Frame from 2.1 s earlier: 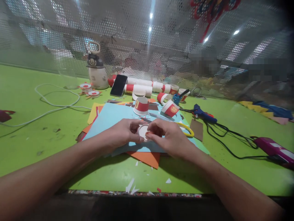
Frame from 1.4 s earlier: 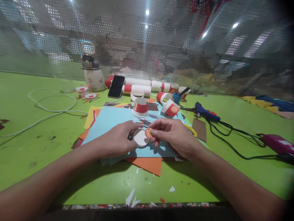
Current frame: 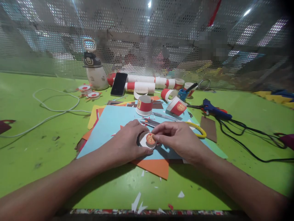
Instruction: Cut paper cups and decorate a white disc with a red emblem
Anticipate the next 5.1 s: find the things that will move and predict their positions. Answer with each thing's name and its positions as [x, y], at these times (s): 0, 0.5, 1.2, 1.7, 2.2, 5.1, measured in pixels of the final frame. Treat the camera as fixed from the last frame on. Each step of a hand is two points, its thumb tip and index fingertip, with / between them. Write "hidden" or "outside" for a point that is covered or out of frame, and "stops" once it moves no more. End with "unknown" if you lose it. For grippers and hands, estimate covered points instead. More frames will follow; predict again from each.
round red and gold emblem: [151, 139] [149, 139] [150, 134] [148, 130] [136, 126] hidden
blue hot glue gun: [214, 110] [214, 110] [214, 110] [214, 110] [210, 108] [181, 130]
left hand: [152, 150]/[150, 138] [152, 150]/[151, 138] [154, 137]/[154, 131] [152, 133]/[150, 128] [141, 128]/[144, 129] [152, 153]/[143, 143]
right hand: [153, 138]/[152, 136] [152, 139]/[150, 137] [151, 134]/[150, 126] [212, 87]/[213, 85] [211, 112]/[213, 108] [183, 142]/[190, 145]

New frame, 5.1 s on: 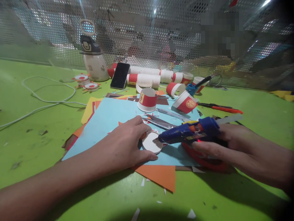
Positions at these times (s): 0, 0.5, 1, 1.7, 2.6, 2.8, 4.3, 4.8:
blue hot glue gun: [193, 131] [193, 131] [193, 132] [197, 133] [195, 130] [197, 129] [225, 111] [225, 111]
left hand: [154, 156]/[144, 144] [154, 155]/[145, 145] [155, 154]/[145, 144] [153, 152]/[145, 145] [153, 152]/[144, 145] [151, 153]/[145, 146] [137, 146]/[142, 140] [141, 138]/[142, 131]
right hand: [196, 147]/[202, 150] [195, 144]/[196, 149] [197, 147]/[203, 152] [200, 148]/[206, 156] [199, 145]/[204, 147] [203, 144]/[208, 147] [174, 121]/[173, 119] [145, 135]/[147, 136]

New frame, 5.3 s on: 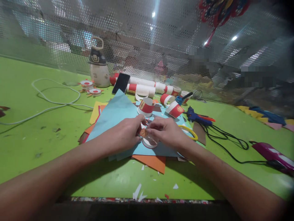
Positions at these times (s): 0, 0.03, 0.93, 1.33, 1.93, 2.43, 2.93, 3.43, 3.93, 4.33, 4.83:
white paper disc: [150, 141] [150, 141] [152, 138] [153, 139] [154, 140] [153, 139] [152, 140] [152, 139] [153, 139] [155, 134] [155, 134]
round red and gold emblem: [143, 133] [143, 132] [158, 132] [156, 140] [153, 139] [153, 139] [152, 139] [152, 139] [152, 140] [154, 134] [154, 135]
left hand: [142, 137]/[146, 128] [141, 137]/[146, 128] [154, 144]/[152, 130] [153, 145]/[154, 130] [153, 146]/[157, 130] [154, 144]/[157, 131] [154, 144]/[157, 128] [154, 144]/[157, 128] [153, 145]/[157, 128] [151, 142]/[156, 120] [151, 141]/[157, 120]
right hand: [147, 131]/[146, 134] [148, 130]/[147, 134] [160, 128]/[162, 132] [158, 136]/[159, 139] [157, 134]/[156, 137] [158, 137]/[159, 138] [156, 139]/[158, 138] [158, 139]/[157, 139] [159, 137]/[156, 135] [162, 125]/[161, 129] [155, 132]/[160, 136]

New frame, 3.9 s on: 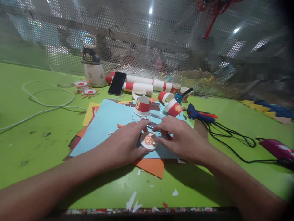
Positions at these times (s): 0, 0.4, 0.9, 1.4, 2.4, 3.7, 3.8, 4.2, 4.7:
white paper disc: [149, 141] [150, 135] [151, 135] [151, 136] [149, 135] [149, 135] [149, 133] [155, 128] [155, 128]
round red and gold emblem: [149, 141] [150, 135] [151, 136] [151, 136] [149, 135] [149, 135] [149, 134] [154, 129] [154, 129]
left hand: [150, 147]/[154, 127] [147, 143]/[152, 120] [147, 143]/[153, 120] [147, 144]/[154, 118] [147, 143]/[152, 128] [149, 143]/[152, 128] [148, 141]/[150, 125] [151, 138]/[160, 123] [150, 136]/[158, 124]
right hand: [156, 137]/[153, 135] [159, 124]/[158, 128] [151, 132]/[157, 136] [151, 134]/[158, 137] [155, 128]/[160, 138] [149, 133]/[154, 136] [150, 132]/[155, 135] [157, 128]/[157, 129] [157, 128]/[157, 129]

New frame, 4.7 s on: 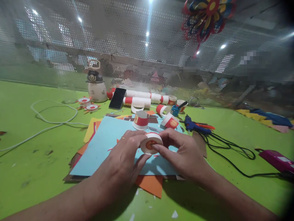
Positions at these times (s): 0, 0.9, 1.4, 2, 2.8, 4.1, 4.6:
white paper disc: [152, 144] [150, 146] [150, 146] [150, 147] [150, 146] [148, 149] [147, 150]
left hand: [148, 153]/[153, 141] [148, 154]/[147, 141] [151, 153]/[147, 143] [150, 154]/[147, 143] [150, 154]/[146, 130] [152, 152]/[156, 146] [153, 153]/[155, 148]
right hand: [153, 144]/[153, 145] [151, 147]/[153, 148] [149, 151]/[155, 149] [149, 144]/[157, 149] [150, 145]/[155, 148] [150, 145]/[154, 153] [150, 145]/[156, 157]

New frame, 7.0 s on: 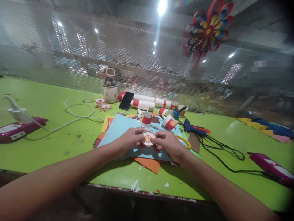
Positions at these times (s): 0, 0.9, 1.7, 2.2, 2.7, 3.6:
round red and gold emblem: [148, 139] [148, 134] [149, 140] [150, 140] [150, 140] [144, 134]
left hand: [148, 141]/[155, 138] [153, 143]/[152, 128] [150, 148]/[152, 135] [151, 149]/[155, 135] [152, 149]/[156, 134] [145, 142]/[149, 130]
right hand: [149, 138]/[149, 141] [149, 135]/[150, 137] [150, 143]/[152, 141] [149, 140]/[152, 142] [149, 144]/[155, 141] [164, 121]/[164, 120]

